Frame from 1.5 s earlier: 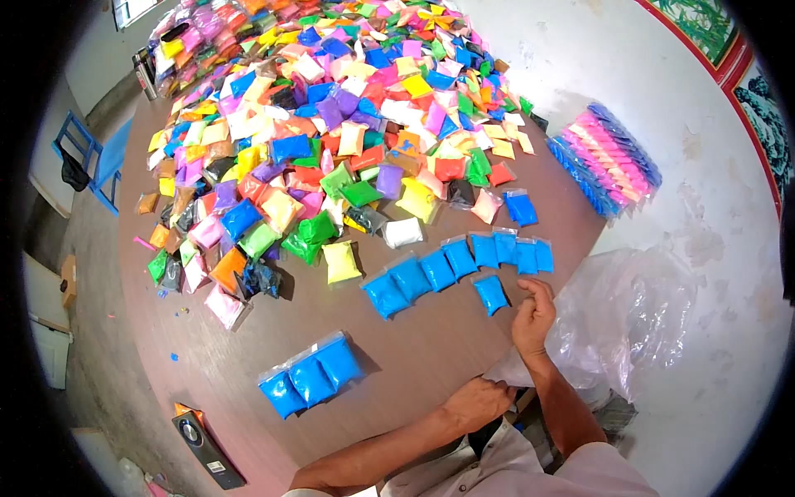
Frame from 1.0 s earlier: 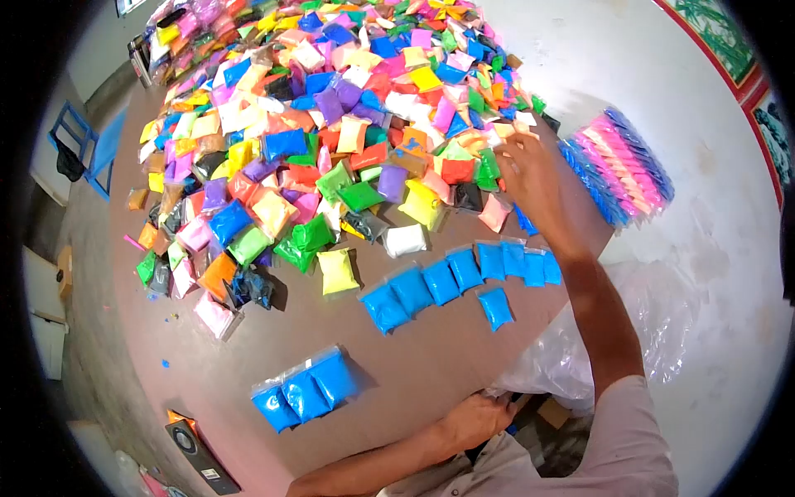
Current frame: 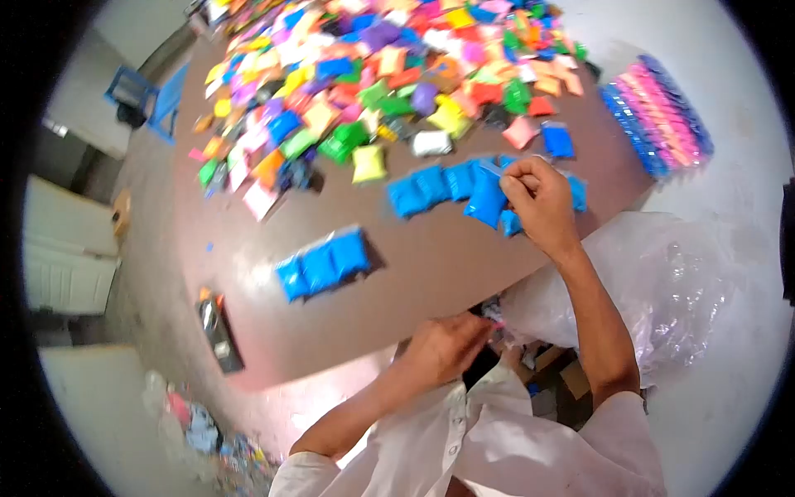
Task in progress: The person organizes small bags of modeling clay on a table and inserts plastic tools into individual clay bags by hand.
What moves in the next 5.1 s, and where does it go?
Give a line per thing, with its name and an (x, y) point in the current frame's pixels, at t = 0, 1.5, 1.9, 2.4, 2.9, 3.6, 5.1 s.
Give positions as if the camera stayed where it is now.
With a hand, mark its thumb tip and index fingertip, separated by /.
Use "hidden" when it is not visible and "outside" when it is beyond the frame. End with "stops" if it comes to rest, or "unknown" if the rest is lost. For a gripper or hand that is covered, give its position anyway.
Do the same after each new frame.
blue clay bag: (486, 199) (393, 380) (390, 375) (397, 371) (396, 368) (400, 376) (401, 377)
pink plastic clay tool: (494, 324) (278, 349) stops
left hand: (488, 332)/(486, 329) (378, 366)/(380, 377) (383, 367)/(384, 382) (392, 373)/(400, 375) (394, 374)/(403, 375) (390, 370)/(394, 376) (389, 370)/(390, 376)
right hand: (503, 182)/(505, 179) (394, 372)/(395, 372) (399, 369)/(392, 368) (412, 367)/(403, 364) (409, 364)/(397, 363) (402, 370)/(393, 365) (405, 370)/(398, 365)

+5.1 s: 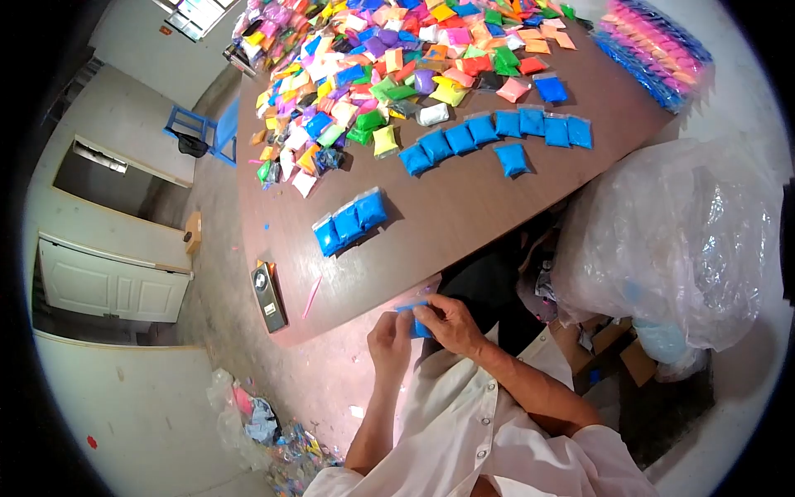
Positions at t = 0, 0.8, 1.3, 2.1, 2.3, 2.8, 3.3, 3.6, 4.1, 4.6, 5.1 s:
blue clay bag: (416, 321) (420, 314) (417, 311) (419, 318) (416, 318) (415, 328) (414, 331) (415, 331) (423, 332) (431, 332) (437, 322)

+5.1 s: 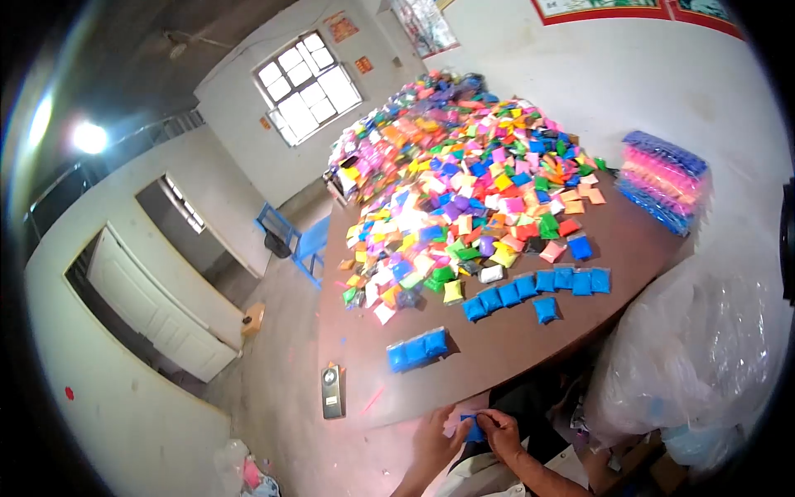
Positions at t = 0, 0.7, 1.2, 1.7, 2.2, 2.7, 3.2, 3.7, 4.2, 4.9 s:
blue clay bag: (473, 427) (459, 423) (457, 422) (457, 418) (459, 421) (458, 426) (457, 434) (458, 430) (461, 422) (461, 417)
left hand: (471, 422)/(454, 406) (455, 423)/(455, 428) (455, 425)/(453, 436) (458, 427)/(455, 437) (456, 427)/(455, 437) (451, 424)/(450, 432) (448, 421)/(449, 430) (451, 424)/(452, 432) (453, 424)/(457, 431) (460, 426)/(458, 431)
right hand: (478, 418)/(473, 417) (466, 415)/(462, 416) (462, 420)/(458, 415) (463, 420)/(461, 411) (465, 417)/(462, 414) (463, 420)/(463, 419) (461, 423)/(461, 420) (462, 420)/(460, 419) (465, 419)/(462, 418) (467, 416)/(464, 411)

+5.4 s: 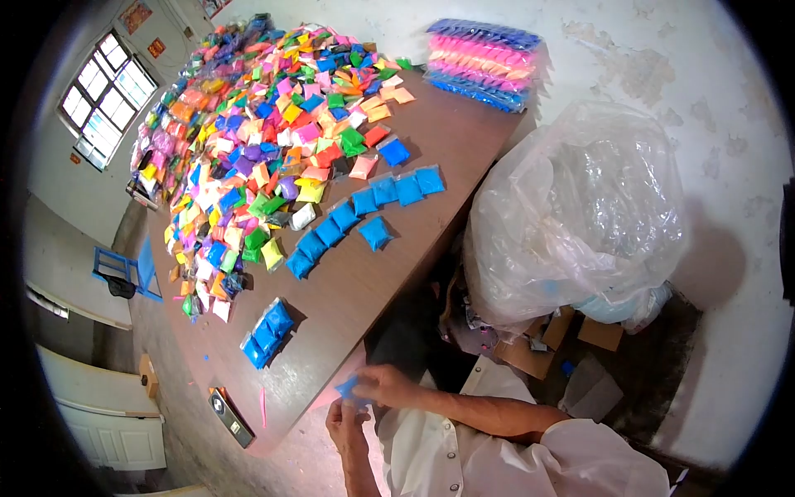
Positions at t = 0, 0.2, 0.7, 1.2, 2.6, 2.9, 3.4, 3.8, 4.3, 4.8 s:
blue clay bag: (350, 390) (349, 392) (354, 403) (362, 404) (360, 403) (355, 401) (354, 398) (356, 395) (354, 396) (352, 400)

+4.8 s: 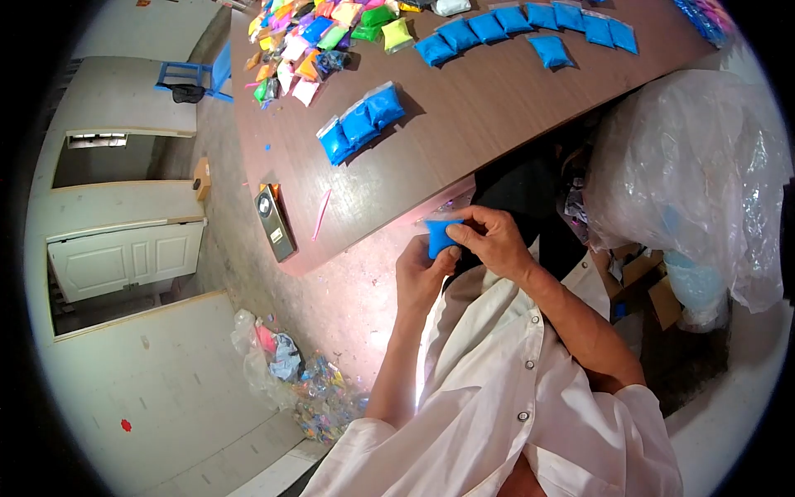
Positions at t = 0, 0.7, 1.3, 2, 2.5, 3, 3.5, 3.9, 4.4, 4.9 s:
blue clay bag: (442, 237) (447, 243) (451, 250) (445, 244) (445, 243) (450, 249) (450, 265) (446, 242) (444, 233) (455, 241)
left hand: (455, 246)/(447, 241) (439, 238)/(442, 236) (436, 236)/(440, 234) (438, 240)/(442, 239) (443, 246)/(448, 247) (450, 262)/(452, 260) (446, 276)/(450, 270) (441, 247)/(445, 246) (435, 229)/(438, 229) (436, 228)/(441, 230)
right hand: (452, 229)/(448, 223) (452, 232)/(449, 229) (451, 237)/(448, 231) (449, 236)/(446, 227) (450, 239)/(444, 230) (454, 247)/(448, 237) (451, 256)/(445, 247) (449, 233)/(443, 225) (450, 225)/(447, 218) (456, 226)/(452, 224)

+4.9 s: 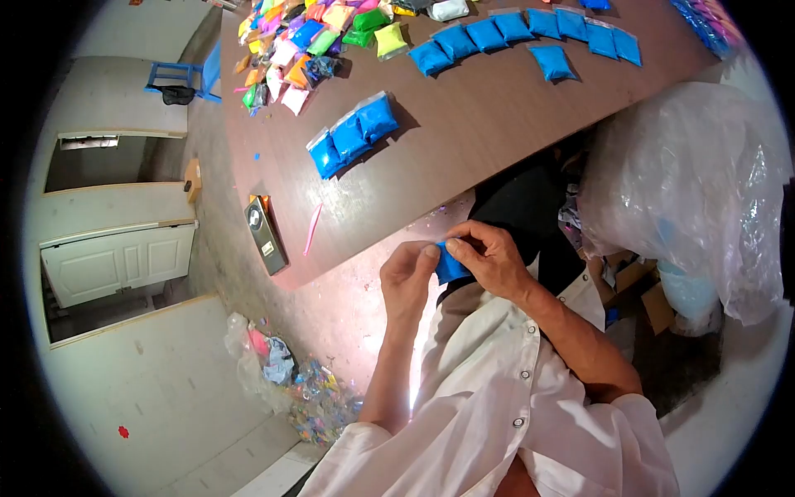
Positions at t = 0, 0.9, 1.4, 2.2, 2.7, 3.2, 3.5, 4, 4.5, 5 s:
blue clay bag: (450, 261) (442, 259) (489, 134) (487, 127) stops
pink plastic clay tool: (312, 230) (312, 230) (312, 220) (378, 227) (388, 227) (445, 211) (408, 195) (440, 216) (417, 233) (370, 216)
left hand: (430, 247)/(435, 249) (424, 256)/(428, 252) (325, 234)/(312, 229) (375, 243)/(373, 230) (375, 232)/(376, 227) (425, 216)/(428, 210) (400, 206)/(400, 199) (422, 219)/(425, 214) (400, 241)/(402, 236) (360, 227)/(358, 223)
right hand: (451, 246)/(447, 243) (444, 245)/(442, 234) (491, 124)/(497, 98) (501, 156)/(506, 134) (502, 166)/(497, 134) (500, 166)/(497, 134) (500, 167)/(495, 137) stops

